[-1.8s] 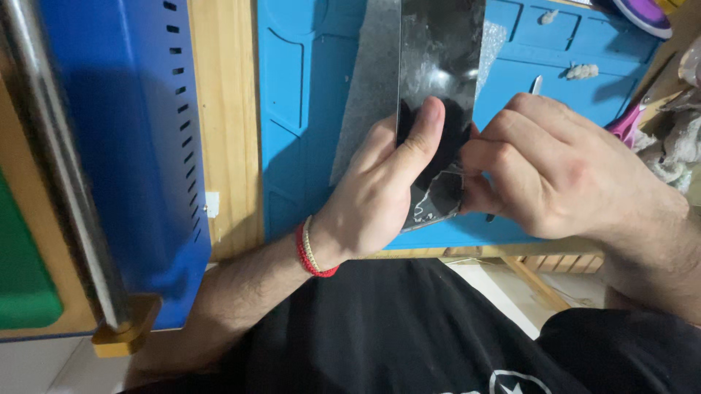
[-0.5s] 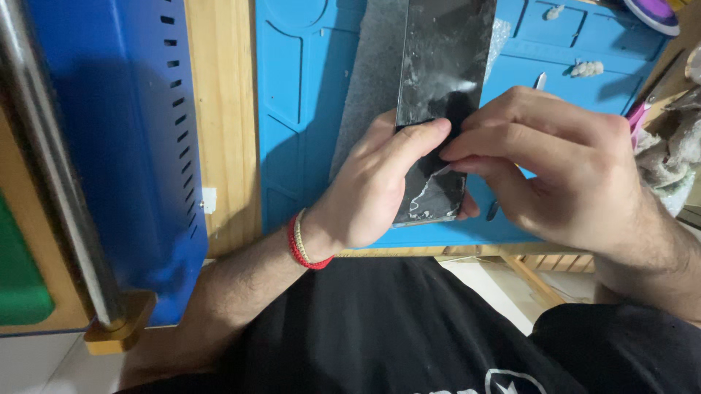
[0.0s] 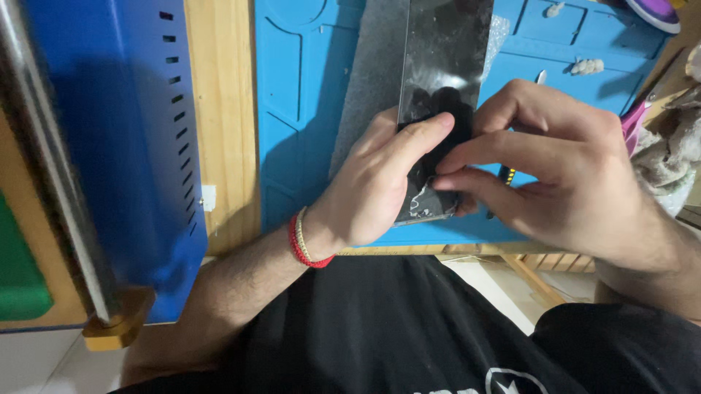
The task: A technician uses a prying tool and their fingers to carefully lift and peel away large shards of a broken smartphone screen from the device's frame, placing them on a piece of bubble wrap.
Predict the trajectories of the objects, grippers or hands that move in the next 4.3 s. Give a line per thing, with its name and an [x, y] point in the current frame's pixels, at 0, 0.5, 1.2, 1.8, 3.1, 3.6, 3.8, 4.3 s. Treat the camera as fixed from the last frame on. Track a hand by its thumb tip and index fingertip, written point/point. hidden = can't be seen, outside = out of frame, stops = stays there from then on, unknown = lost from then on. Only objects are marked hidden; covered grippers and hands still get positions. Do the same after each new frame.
left hand: [421, 153]/[444, 119] [413, 146]/[437, 112] [427, 148]/[444, 109] [441, 160]/[445, 108] [432, 143]/[453, 106] [432, 146]/[448, 104] [434, 146]/[450, 104] [435, 137]/[459, 103]
right hand: [438, 182]/[451, 163] [476, 150]/[470, 172] [439, 164]/[434, 177] [479, 149]/[480, 159] [465, 183]/[431, 185] [435, 188]/[446, 188] [459, 178]/[479, 175] [420, 216]/[421, 192]

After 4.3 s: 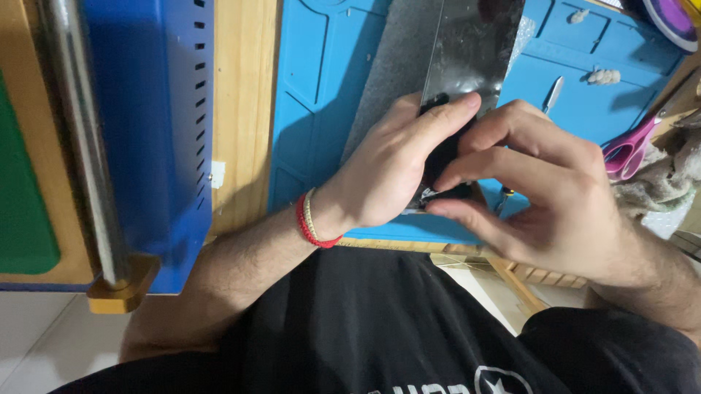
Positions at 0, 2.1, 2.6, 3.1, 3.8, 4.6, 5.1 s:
black smartphone screen panel: [464, 85] [459, 143] [455, 122] [439, 113] [412, 118] [409, 93] [401, 57]
left hand: [453, 133]/[480, 102] [444, 176]/[500, 195] [440, 140]/[494, 198] [390, 111]/[483, 145] [334, 147]/[470, 155] [352, 174]/[384, 131] [450, 116]/[470, 95]

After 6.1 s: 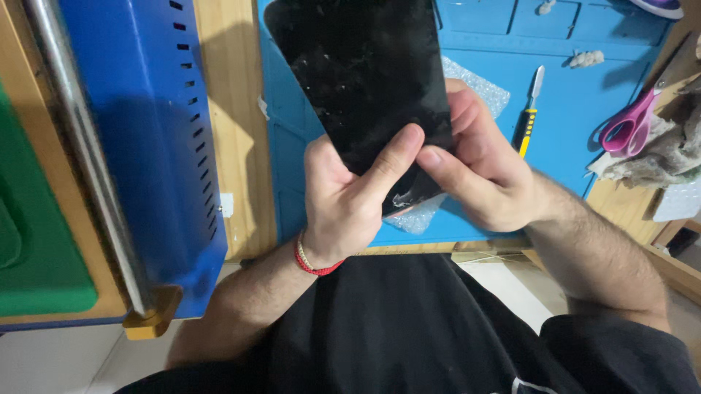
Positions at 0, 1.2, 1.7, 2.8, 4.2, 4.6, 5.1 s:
black smartphone screen panel: [375, 88] [393, 83] [389, 76] [429, 91] [377, 70] [391, 74] [395, 75]
left hand: [415, 135]/[422, 120] [424, 129]/[439, 107] [426, 118]/[452, 94] [421, 98]/[456, 103] [447, 117]/[455, 100] [449, 117]/[457, 103] [444, 119]/[449, 110]
right hand: [432, 155]/[416, 118] [454, 164]/[454, 141] [512, 144]/[468, 87] [486, 132]/[492, 141] [455, 174]/[421, 157] [461, 173]/[421, 160] [455, 162]/[432, 165]

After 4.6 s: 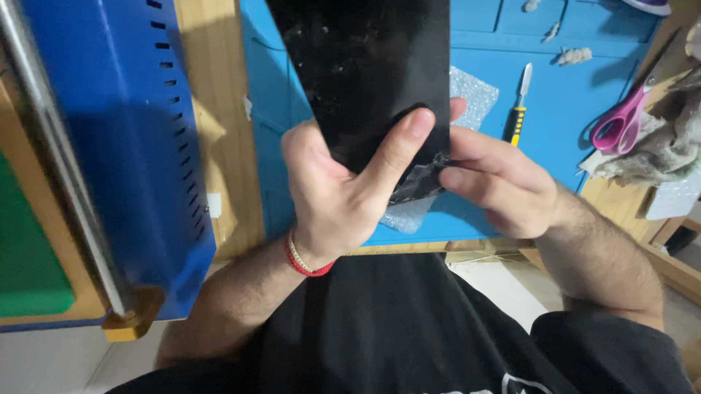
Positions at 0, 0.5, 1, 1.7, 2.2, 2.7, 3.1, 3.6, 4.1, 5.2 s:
black smartphone screen panel: [375, 72] [378, 74] [375, 77] [383, 76] [383, 76] [382, 76] [382, 75] [378, 76] [384, 74] [427, 78]
left hand: [428, 115]/[439, 101] [423, 118]/[431, 108] [415, 113]/[433, 106] [416, 112]/[427, 105] [415, 107]/[426, 102] [415, 103]/[425, 96] [412, 107]/[427, 103] [404, 99]/[423, 89] [418, 110]/[436, 91] [381, 92]/[460, 132]
right hand: [448, 172]/[408, 159] [442, 161]/[420, 164] [432, 181]/[399, 162] [422, 175]/[412, 162] [423, 187]/[410, 154] [425, 174]/[404, 150] [424, 183]/[403, 153] [412, 183]/[394, 132] [457, 199]/[400, 116] [439, 151]/[448, 168]

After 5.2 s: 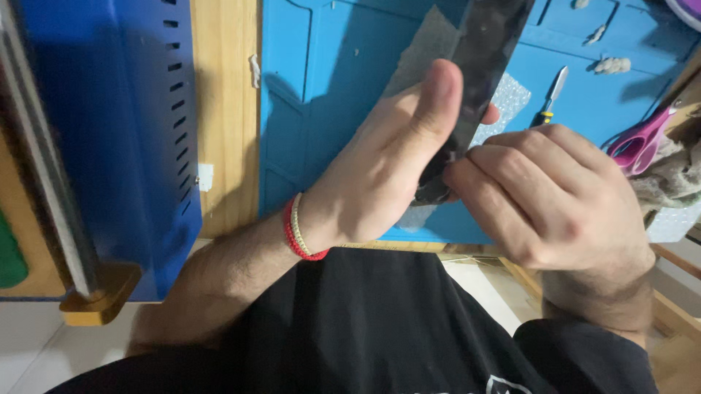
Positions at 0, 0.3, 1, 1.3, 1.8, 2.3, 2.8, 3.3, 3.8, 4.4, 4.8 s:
black smartphone screen panel: [479, 71] [499, 74] [487, 88] [481, 87] [471, 81] [463, 79] [456, 75] [460, 76] [467, 77] [451, 78] [449, 96]
left hand: [439, 78]/[493, 136] [486, 99]/[451, 160] [470, 79]/[468, 171] [465, 73]/[481, 140] [448, 77]/[430, 135] [438, 70]/[482, 90] [433, 74]/[440, 122] [425, 64]/[490, 125] [445, 80]/[438, 141] [416, 65]/[485, 120] [412, 93]/[489, 144]
right hand: [463, 153]/[468, 173] [440, 183]/[469, 170] [486, 155]/[515, 177] [491, 183]/[466, 166] [477, 140]/[469, 164] [497, 140]/[481, 147] [458, 145]/[465, 155] [503, 142]/[490, 153] [472, 148]/[458, 160] [499, 140]/[500, 150] [678, 93]/[648, 85]

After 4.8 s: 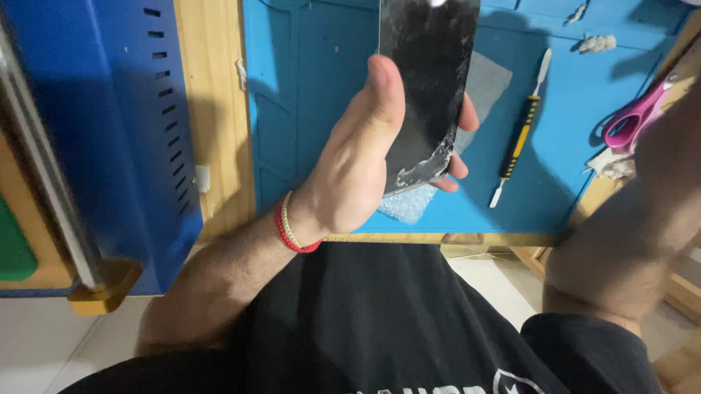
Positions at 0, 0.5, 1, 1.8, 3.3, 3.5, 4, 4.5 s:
black smartphone screen panel: [425, 74] [415, 35] [434, 40] [447, 35] [435, 43] [426, 46] [431, 40] [432, 36]
left hand: [383, 72]/[473, 122] [469, 114]/[524, 84] [466, 104]/[513, 95] [467, 102]/[510, 83] [444, 80]/[492, 86] [443, 82]/[487, 85] [450, 89]/[497, 61] [381, 25]/[493, 94]
right hand: [674, 59]/[644, 55] [572, 113]/[514, 87] [446, 165]/[433, 154] [421, 163]/[433, 143] [405, 160]/[408, 131] [422, 167]/[411, 142] [449, 154]/[416, 120] [487, 122]/[510, 135]

